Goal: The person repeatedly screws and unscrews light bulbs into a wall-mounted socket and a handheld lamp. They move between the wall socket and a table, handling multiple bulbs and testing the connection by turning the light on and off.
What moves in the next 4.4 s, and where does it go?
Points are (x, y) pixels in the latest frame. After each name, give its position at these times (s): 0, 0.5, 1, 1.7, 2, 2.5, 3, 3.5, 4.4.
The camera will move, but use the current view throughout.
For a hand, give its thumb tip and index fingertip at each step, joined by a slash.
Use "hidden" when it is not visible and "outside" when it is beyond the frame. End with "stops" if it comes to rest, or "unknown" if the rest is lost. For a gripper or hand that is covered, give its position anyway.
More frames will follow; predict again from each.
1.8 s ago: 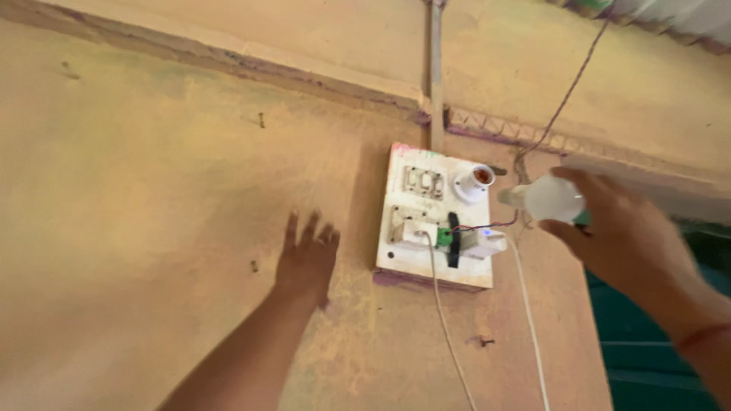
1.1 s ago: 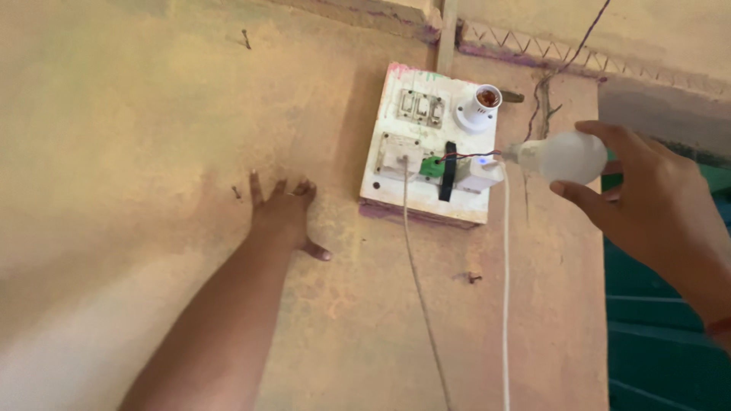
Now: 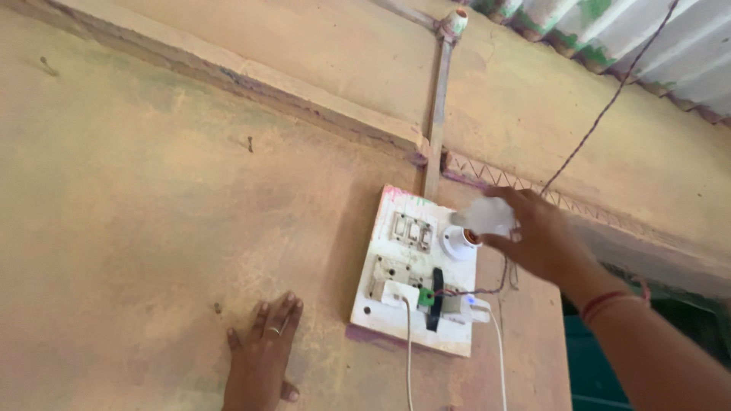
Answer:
white LED light bulb: (485, 217) (438, 218) (504, 213) (491, 227) stops
left hand: (287, 394)/(299, 297) (285, 395)/(297, 296) (283, 354)/(305, 289) (253, 352)/(284, 259) (257, 354)/(286, 260) (259, 353)/(289, 260) (256, 352)/(288, 260) (259, 355)/(289, 260) (264, 352)/(290, 261)
right hand: (483, 239)/(489, 199) (433, 238)/(441, 201) (505, 237)/(508, 193) (500, 248)/(487, 207) stops

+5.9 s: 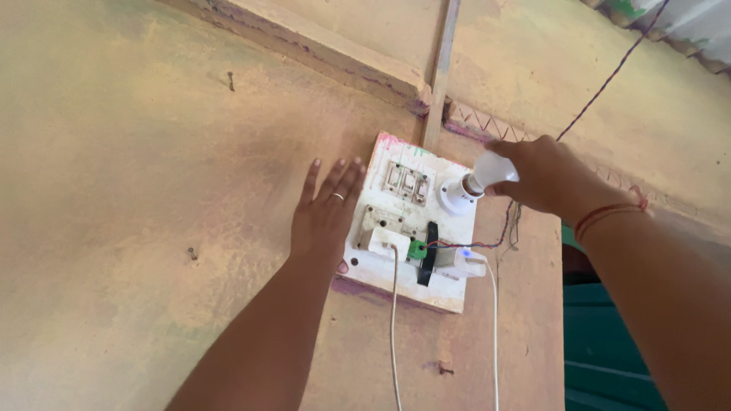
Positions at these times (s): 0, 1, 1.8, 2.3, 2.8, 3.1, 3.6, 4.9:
white LED light bulb: (491, 170) (494, 156) (496, 159) (493, 160) (495, 156) (497, 154) (498, 162) (493, 158)
left hand: (335, 269)/(361, 169) (343, 222)/(368, 160) (353, 245)/(372, 153) (332, 217)/(365, 159) (348, 239)/(363, 155) (332, 212)/(364, 156) (332, 222)/(362, 161) (342, 256)/(366, 163)
right hand: (495, 193)/(492, 147) (482, 170)/(510, 127) (486, 175)/(499, 137) (483, 176)/(519, 149) (485, 174)/(512, 136) (492, 176)/(522, 141) (492, 186)/(523, 155) (485, 170)/(514, 150)

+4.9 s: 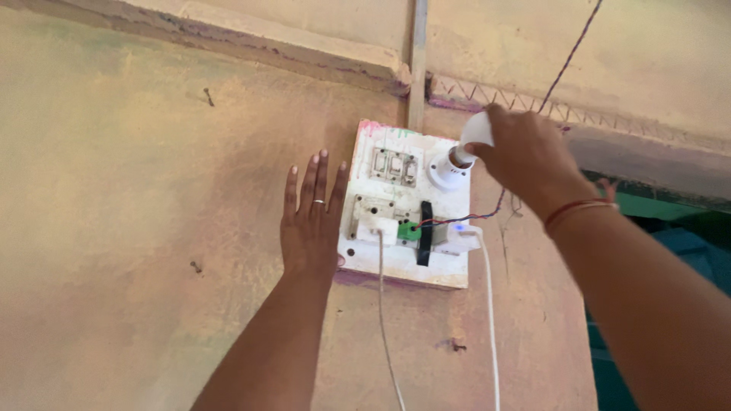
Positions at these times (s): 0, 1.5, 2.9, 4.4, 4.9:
left hand: (336, 262)/(343, 164) (377, 225)/(363, 194) (348, 238)/(348, 241) (348, 241)/(353, 234) (347, 240)/(352, 228)
right hand: (469, 150)/(497, 123) (476, 158)/(482, 103) (470, 165)/(475, 103) (470, 156)/(480, 108) (470, 154)/(470, 102)

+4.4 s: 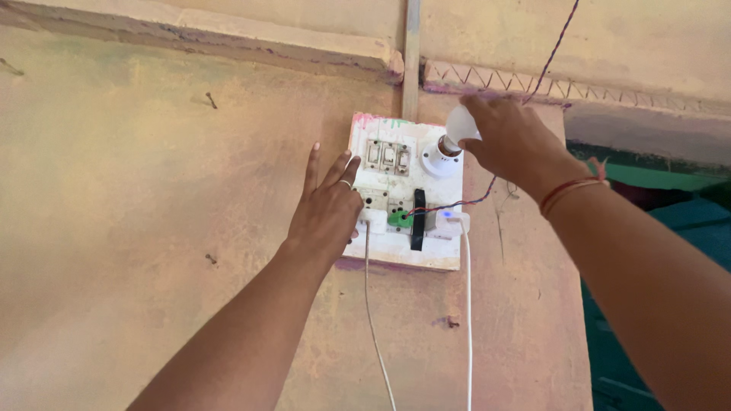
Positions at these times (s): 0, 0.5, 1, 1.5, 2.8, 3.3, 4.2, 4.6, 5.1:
left hand: (343, 229)/(347, 222) (342, 228)/(347, 217) (346, 219)/(347, 217) (349, 210)/(350, 218) stops
right hand: (456, 142)/(464, 94) (456, 140)/(453, 89) (455, 144)/(458, 87) (460, 142)/(480, 116) (472, 156)/(482, 109) (456, 152)/(458, 101) (460, 160)/(442, 115) (445, 145)/(487, 117) (451, 150)/(480, 105)

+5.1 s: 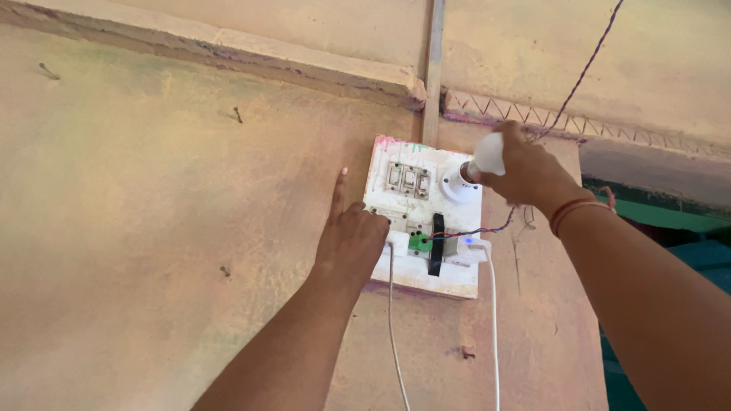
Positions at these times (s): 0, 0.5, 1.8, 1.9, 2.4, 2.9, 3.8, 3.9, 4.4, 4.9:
right hand: (475, 174)/(504, 133) (481, 181)/(502, 131) (470, 177)/(491, 121) (477, 179)/(481, 132) (477, 158)/(529, 139) (474, 171)/(514, 144) (437, 221)/(424, 182) (427, 221)/(422, 181) (424, 214)/(411, 182) (432, 215)/(415, 176)

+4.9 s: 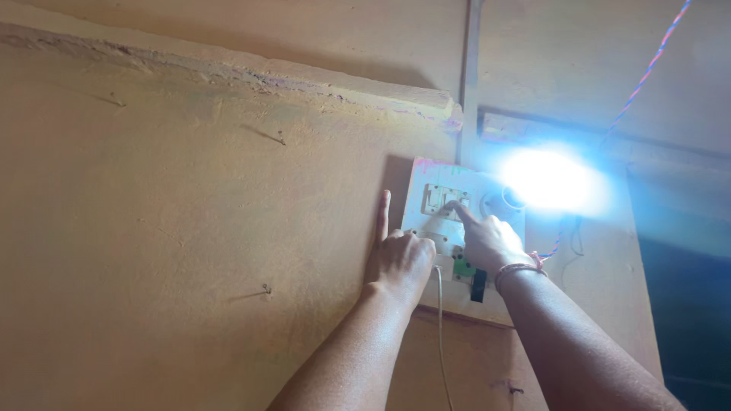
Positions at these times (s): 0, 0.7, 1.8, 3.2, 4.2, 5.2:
white LED light bulb: (541, 179) (541, 179) (538, 169) outside hidden hidden
left hand: (417, 250)/(419, 263) (420, 253)/(420, 272) (423, 245)/(421, 260) outside unknown
right hand: (471, 243)/(452, 204) (485, 233)/(459, 193) (531, 189)/(527, 155) outside unknown

